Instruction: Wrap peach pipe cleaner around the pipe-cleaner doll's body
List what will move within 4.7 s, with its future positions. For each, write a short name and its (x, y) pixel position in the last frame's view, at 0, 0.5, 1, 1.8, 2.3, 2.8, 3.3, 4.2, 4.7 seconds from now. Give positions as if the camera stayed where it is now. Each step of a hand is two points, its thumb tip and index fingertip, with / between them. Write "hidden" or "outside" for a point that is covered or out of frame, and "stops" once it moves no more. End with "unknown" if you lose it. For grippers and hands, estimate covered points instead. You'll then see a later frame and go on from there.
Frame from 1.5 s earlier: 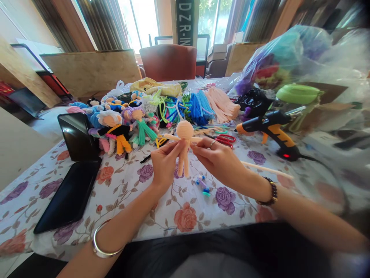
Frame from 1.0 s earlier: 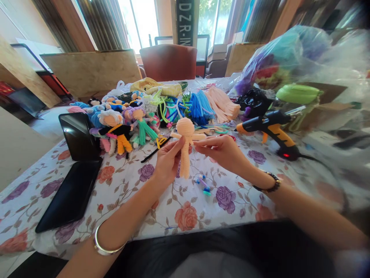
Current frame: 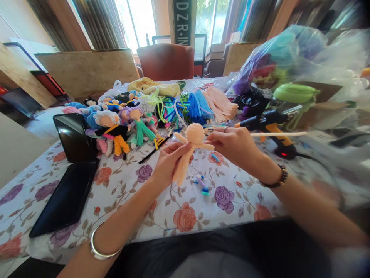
long peach pipe cleaner: (257, 135) (259, 145) (210, 149) (246, 142) (226, 142) (207, 143) (249, 138) (251, 142) (250, 146)
left hand: (194, 143)/(189, 150) (197, 146)/(192, 151) (197, 152)/(193, 150) unknown
right hand: (206, 140)/(207, 143) (206, 141)/(210, 145) (204, 143)/(203, 144) (203, 144)/(199, 146) (204, 149)/(206, 144) (202, 148)/(205, 142) (203, 143)/(199, 143) (203, 143)/(201, 144) (201, 145)/(200, 148)

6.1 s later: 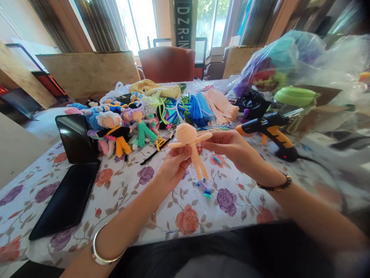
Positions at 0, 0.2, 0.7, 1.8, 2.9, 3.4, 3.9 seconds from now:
peach pipe-cleaner doll: (191, 148) (192, 149) (196, 152) (199, 156) (197, 152) stops
long peach pipe cleaner: (214, 149) (219, 155) (235, 175) hidden (234, 128) (244, 125) (256, 133)
left hand: (195, 144)/(190, 144) (193, 143)/(191, 143) (196, 146)/(187, 141) (201, 151)/(190, 146) (196, 147)/(183, 139) (199, 152)/(188, 143) (201, 148)/(190, 142)
right hand: (201, 145)/(196, 142) (200, 148)/(193, 141) (201, 147)/(199, 145) (208, 150)/(203, 156) (203, 146)/(203, 148) (203, 150)/(204, 151) (207, 146)/(208, 149)

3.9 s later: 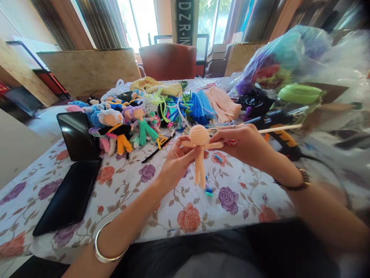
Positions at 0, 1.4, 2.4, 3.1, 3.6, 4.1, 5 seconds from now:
peach pipe-cleaner doll: (199, 152) (194, 152) (187, 148) (190, 148) (193, 151) (196, 151) (200, 164)
long peach pipe cleaner: (260, 131) (262, 144) (250, 160) (202, 143) (253, 153) (232, 148) hidden
left hand: (203, 147)/(192, 140) (203, 148)/(187, 141) (189, 142)/(179, 141) (193, 144)/(184, 138) (198, 151)/(186, 142) (204, 158)/(188, 145) (200, 156)/(201, 155)
right hand: (209, 144)/(210, 147) (207, 146)/(212, 150) (208, 156)/(199, 158) (201, 145)/(202, 136) (200, 149)/(198, 146) (204, 149)/(207, 151) (213, 159)/(207, 165)

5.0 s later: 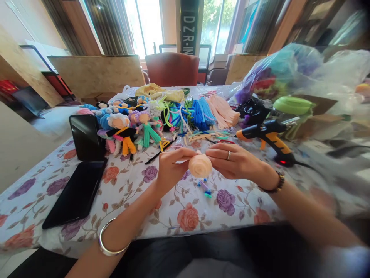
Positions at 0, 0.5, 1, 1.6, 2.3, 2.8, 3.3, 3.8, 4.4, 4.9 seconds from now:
peach pipe-cleaner doll: (201, 165) (201, 163) (200, 156) (202, 162) (195, 150) (192, 152) (191, 154) (195, 162) (196, 164) (196, 167)
long peach pipe cleaner: hidden hidden hidden hidden hidden (229, 141) (245, 150) (249, 135) (262, 137) (258, 148)
left hand: (201, 158)/(202, 157) (198, 157)/(198, 156) (200, 155)/(193, 152) (198, 159)/(195, 156) (201, 153)/(187, 146) (194, 146)/(183, 142) (197, 149)/(181, 141) (203, 157)/(188, 147) (207, 160)/(193, 150) (209, 162)/(195, 150)
right hand: (212, 162)/(207, 167) (213, 160)/(206, 163) (210, 155)/(206, 155) (209, 158)/(206, 158) (204, 150)/(202, 150) (201, 147)/(204, 152) (202, 150)/(198, 148) (212, 149)/(207, 151) (213, 155)/(206, 157) (213, 154)/(203, 156)

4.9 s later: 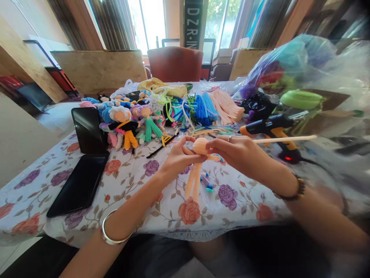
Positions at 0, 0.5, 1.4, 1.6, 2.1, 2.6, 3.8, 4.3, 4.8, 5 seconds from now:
peach pipe-cleaner doll: (198, 161) (191, 151) (191, 149) (192, 148) (199, 147) (201, 149) (192, 146) (191, 150) (193, 154) (191, 151)
long peach pipe cleaner: (263, 141) (258, 148) (246, 143) (207, 144) (212, 138) (252, 148) (257, 156) (250, 138) (252, 134) (254, 144)
left hand: (211, 156)/(197, 144) (200, 146)/(181, 135) (199, 143)/(180, 133) (199, 142)/(180, 133) (203, 147)/(185, 134) (207, 148)/(187, 135) (201, 140)/(196, 139) (202, 143)/(196, 140) (210, 148)/(196, 138) (205, 144)/(188, 134)
right hand: (216, 147)/(205, 150) (211, 147)/(202, 145) (203, 146)/(201, 145) (203, 146)/(202, 148) (207, 144)/(206, 142) (210, 144)/(210, 146) (202, 145)/(206, 151) (205, 144)/(205, 149) (213, 145)/(208, 149) (209, 146)/(207, 150)

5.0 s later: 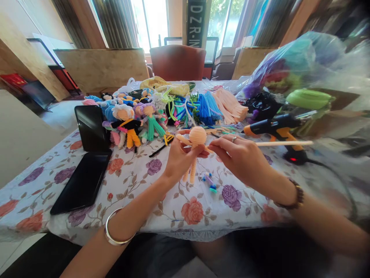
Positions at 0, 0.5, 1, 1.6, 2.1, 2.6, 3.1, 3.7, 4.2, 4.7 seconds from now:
peach pipe-cleaner doll: (195, 150) (197, 151) (197, 149) (187, 145) (190, 143) (193, 145) (193, 145) (195, 148) (196, 149) (192, 143)
long peach pipe cleaner: (261, 144) (263, 149) (263, 148) (258, 165) (206, 139) (204, 146) (254, 144) (264, 126) (258, 136) (206, 147)
left hand: (210, 144)/(192, 133) (214, 150)/(197, 133) (211, 147)/(193, 129) (201, 139)/(186, 127) (197, 133)/(194, 136) (200, 136)/(199, 137) (203, 138)/(201, 139) (210, 146)/(204, 145) (212, 148)/(205, 147) (203, 143)/(198, 149)
right hand: (214, 145)/(211, 149) (214, 143)/(211, 145) (214, 143)/(210, 146) (208, 151)/(202, 154) (207, 144)/(202, 145) (205, 143)/(205, 147) (209, 141)/(205, 141) (213, 142)/(213, 144) (214, 143)/(212, 145) (208, 154)/(204, 160)

